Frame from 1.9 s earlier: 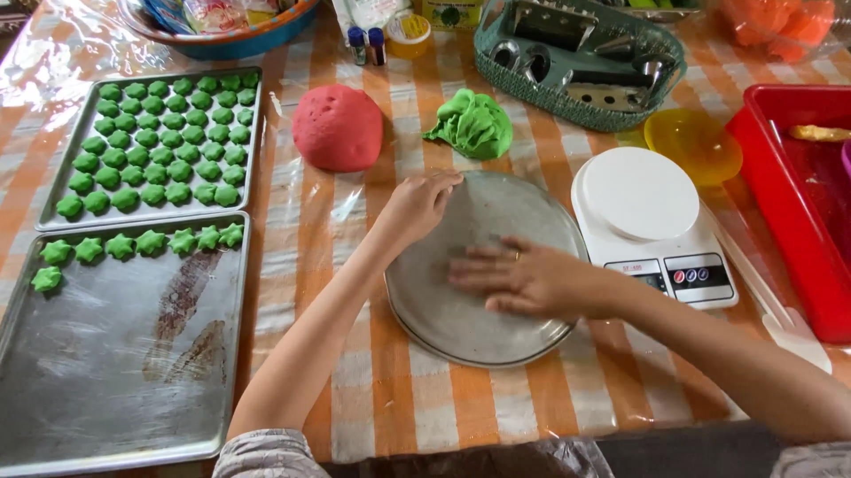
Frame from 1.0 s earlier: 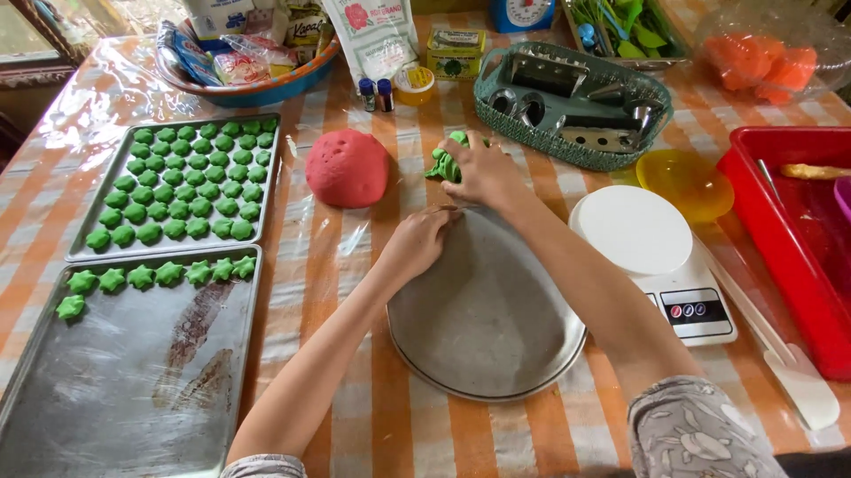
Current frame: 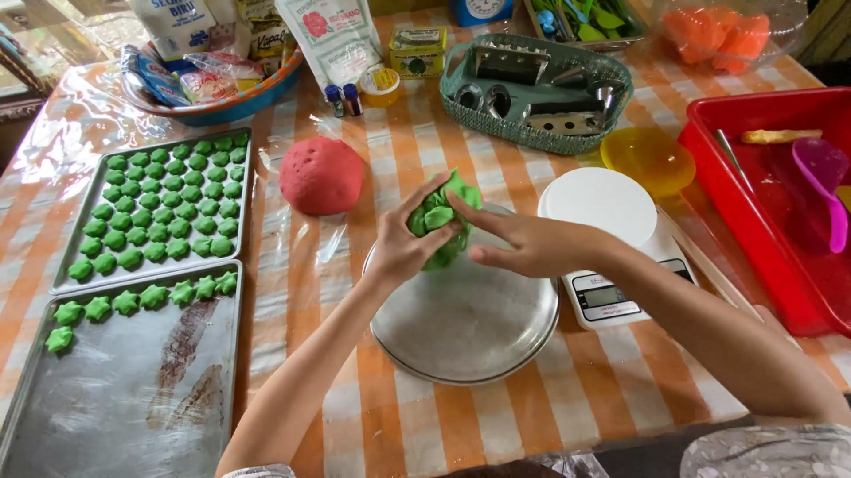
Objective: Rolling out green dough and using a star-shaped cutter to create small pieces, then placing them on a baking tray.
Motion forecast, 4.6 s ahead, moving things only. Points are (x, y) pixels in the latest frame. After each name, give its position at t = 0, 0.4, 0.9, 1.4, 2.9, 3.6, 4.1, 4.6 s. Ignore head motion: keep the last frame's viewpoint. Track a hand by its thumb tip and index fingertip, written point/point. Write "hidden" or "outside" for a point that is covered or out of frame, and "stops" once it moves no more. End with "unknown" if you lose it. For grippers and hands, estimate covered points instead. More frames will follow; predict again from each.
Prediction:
large rough lump of green dough: (443, 219) (416, 130) (448, 166) (452, 160) stops
smaller portion of green dough: hidden hidden hidden hidden hidden (426, 207) (534, 174) (599, 199)
white plastic spatula: (718, 279) (718, 279) (724, 268) (559, 112) (418, 83) (436, 97) (618, 48) (808, 205)
left hand: (463, 225)/(450, 169) (401, 135)/(416, 95) (449, 150)/(431, 115) (455, 194)/(426, 166) (446, 192)/(424, 174) (435, 204)/(414, 210) (545, 164)/(546, 158) (569, 192)/(565, 143)
right hand: (466, 248)/(447, 197) (719, 272)/(705, 259) (735, 295)/(736, 280) (542, 103)/(546, 107) (414, 90)/(415, 88) (431, 92)/(426, 99) outside/(693, 19) (811, 137)/(782, 151)

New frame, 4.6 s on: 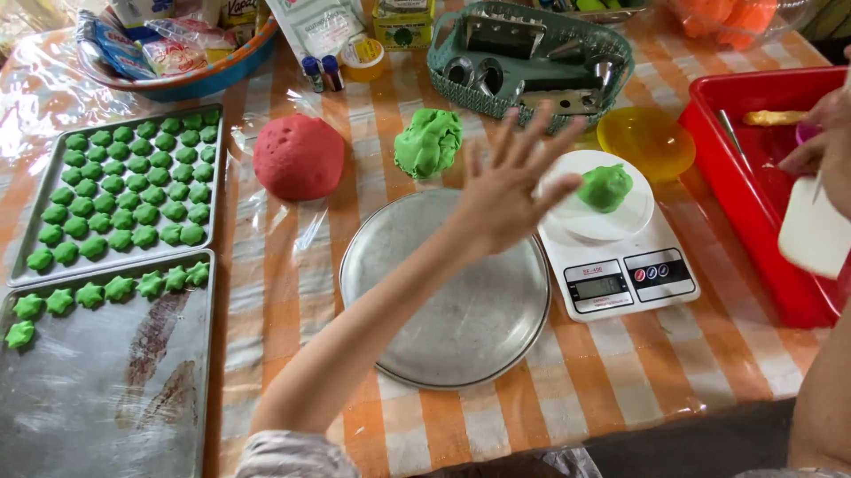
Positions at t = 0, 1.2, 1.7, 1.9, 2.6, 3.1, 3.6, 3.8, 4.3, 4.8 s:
white plastic spatula: (827, 193) (750, 222) (742, 284) stops
left hand: (574, 178)/(570, 124) (397, 227)/(390, 205) (492, 220)/(497, 199) (575, 214)/(573, 179) (609, 193)/(590, 162) (543, 217)/(549, 206) (399, 166)/(403, 154) (413, 161)/(412, 159) (453, 144)/(449, 135) (595, 196)/(586, 189)
right hand: (826, 118)/(794, 133) (739, 209)/(740, 130) (696, 237)/(684, 203) (610, 189)/(601, 165) (825, 49)/(793, 50) (566, 222)/(539, 202) (622, 165)/(606, 152) (593, 189)/(590, 161) (615, 178)/(604, 167) (633, 174)/(606, 161)

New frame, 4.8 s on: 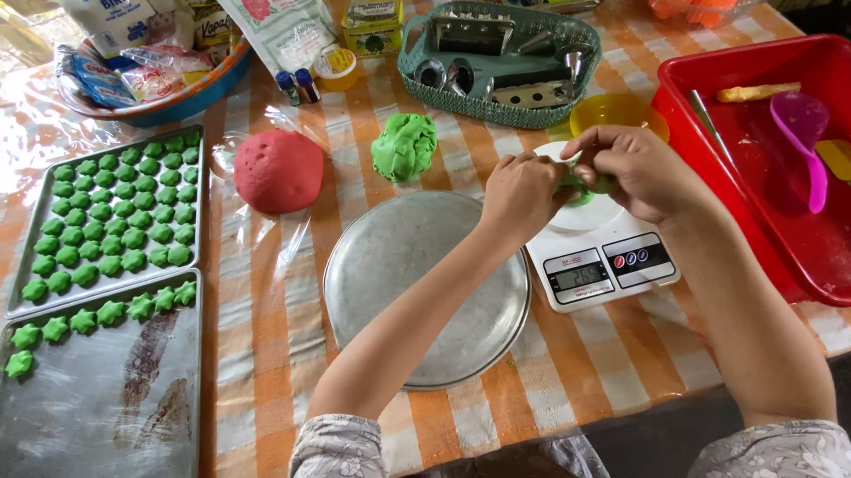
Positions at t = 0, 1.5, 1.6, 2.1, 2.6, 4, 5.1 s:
smaller portion of green dough: (578, 187) (565, 179) (565, 179) (565, 179) (548, 188) (407, 310) (367, 270)
tiny pinch of green dough: hidden (641, 103) (592, 108) hidden hidden hidden hidden
left hand: (565, 191)/(557, 185) (368, 209)/(375, 206) (368, 212)/(376, 207) (367, 214)/(374, 212) (368, 212)/(374, 209) (335, 220)/(439, 187) (263, 202)/(401, 151)
right hand: (597, 167)/(568, 156) (617, 105)/(603, 92) (562, 109)/(547, 97) (386, 146)/(355, 112) (537, 184)/(530, 170) (417, 326)/(368, 271) (418, 292)/(387, 251)

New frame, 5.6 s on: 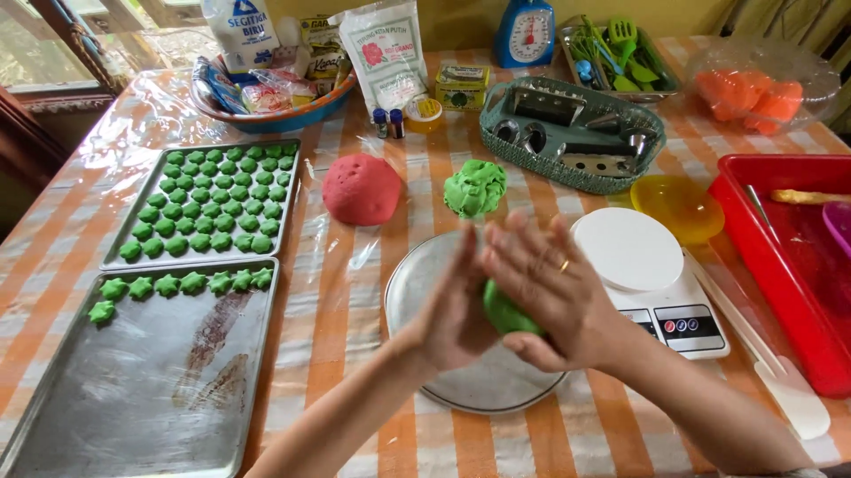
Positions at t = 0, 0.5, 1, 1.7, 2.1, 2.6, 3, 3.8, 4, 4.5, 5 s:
smaller portion of green dough: (509, 305) (511, 289) (512, 291) (484, 296) (484, 293) (483, 290) (483, 288) (500, 280) (504, 279) (492, 299) (488, 305)
left hand: (467, 227)/(555, 243) (458, 221)/(550, 237) (445, 223)/(544, 220) (463, 268)/(461, 255) (462, 259)/(474, 239) (463, 261)/(475, 237) (452, 268)/(464, 247) (462, 257)/(475, 238) stops
right hand: (509, 341)/(489, 264) (503, 295)/(491, 204) (512, 296)/(482, 220) (455, 270)/(446, 220) (457, 342)/(438, 291) (437, 351)/(426, 289) (438, 263)/(444, 217) (469, 348)/(454, 294) (482, 290)/(480, 243) (479, 313)/(463, 271) (473, 313)/(453, 282)

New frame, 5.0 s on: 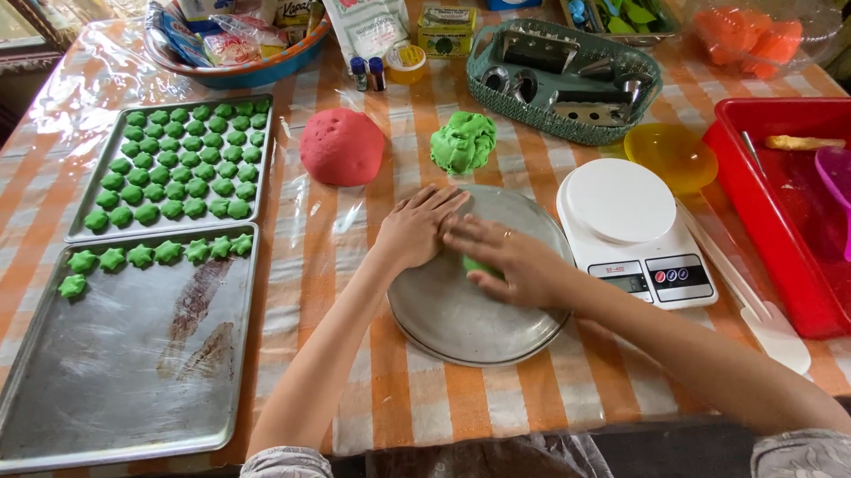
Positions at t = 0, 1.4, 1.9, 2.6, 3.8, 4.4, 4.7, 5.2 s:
steel rolling pin: (754, 154) (754, 154) (754, 154) (754, 154) (802, 146) (485, 278) (479, 264) (465, 228)
left hand: (450, 217)/(463, 199) (450, 229)/(443, 216) (443, 232)/(435, 213) (445, 213)/(455, 196) (462, 181)/(468, 134) (439, 294)/(412, 284) (419, 246)/(410, 257) (399, 186)/(401, 191)
right hand: (463, 273)/(441, 242) (416, 211)/(411, 190) (403, 196)/(400, 167) (537, 179)/(511, 177) (804, 228)/(807, 212) (514, 288)/(522, 267) (490, 276)/(493, 217) (472, 188)/(485, 154)

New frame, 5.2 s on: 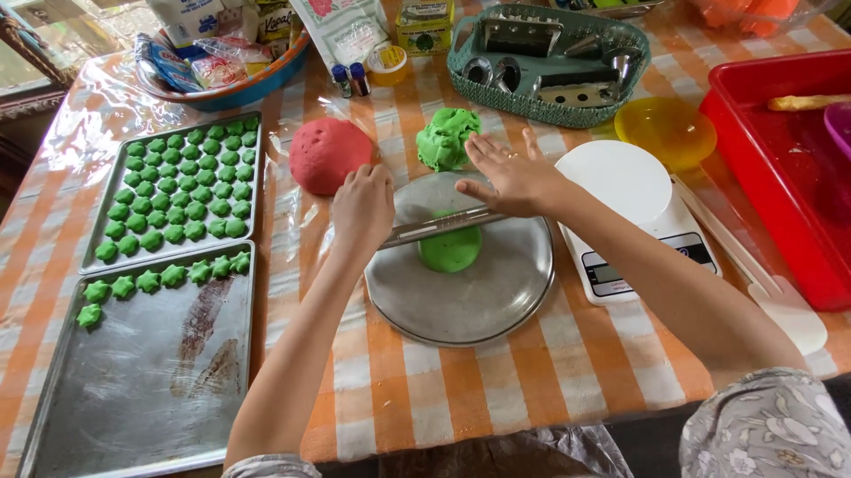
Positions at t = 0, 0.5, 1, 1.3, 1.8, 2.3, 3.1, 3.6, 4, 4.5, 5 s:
steel rolling pin: (449, 223) (461, 247) (456, 232) (452, 206) (454, 227) (466, 265) (448, 206) (450, 209) (459, 244) (445, 199) (450, 230)
left hand: (383, 187)/(387, 192) (419, 250)/(405, 224) (425, 214)/(403, 195) (399, 164)/(391, 144) (412, 220)/(397, 201) (434, 310)/(409, 262) (414, 180)/(407, 155) (408, 191)/(399, 189) (428, 293)/(399, 248) (417, 182)/(400, 174) (439, 274)/(412, 229)
right hand: (451, 183)/(466, 146) (483, 251)/(484, 200) (457, 218)/(469, 165) (449, 156)/(461, 99) (463, 220)/(471, 179) (492, 305)/(490, 247) (441, 175)/(455, 128) (451, 196)/(459, 163) (475, 284)/(477, 227) (435, 186)/(452, 137) (488, 266)/(496, 207)

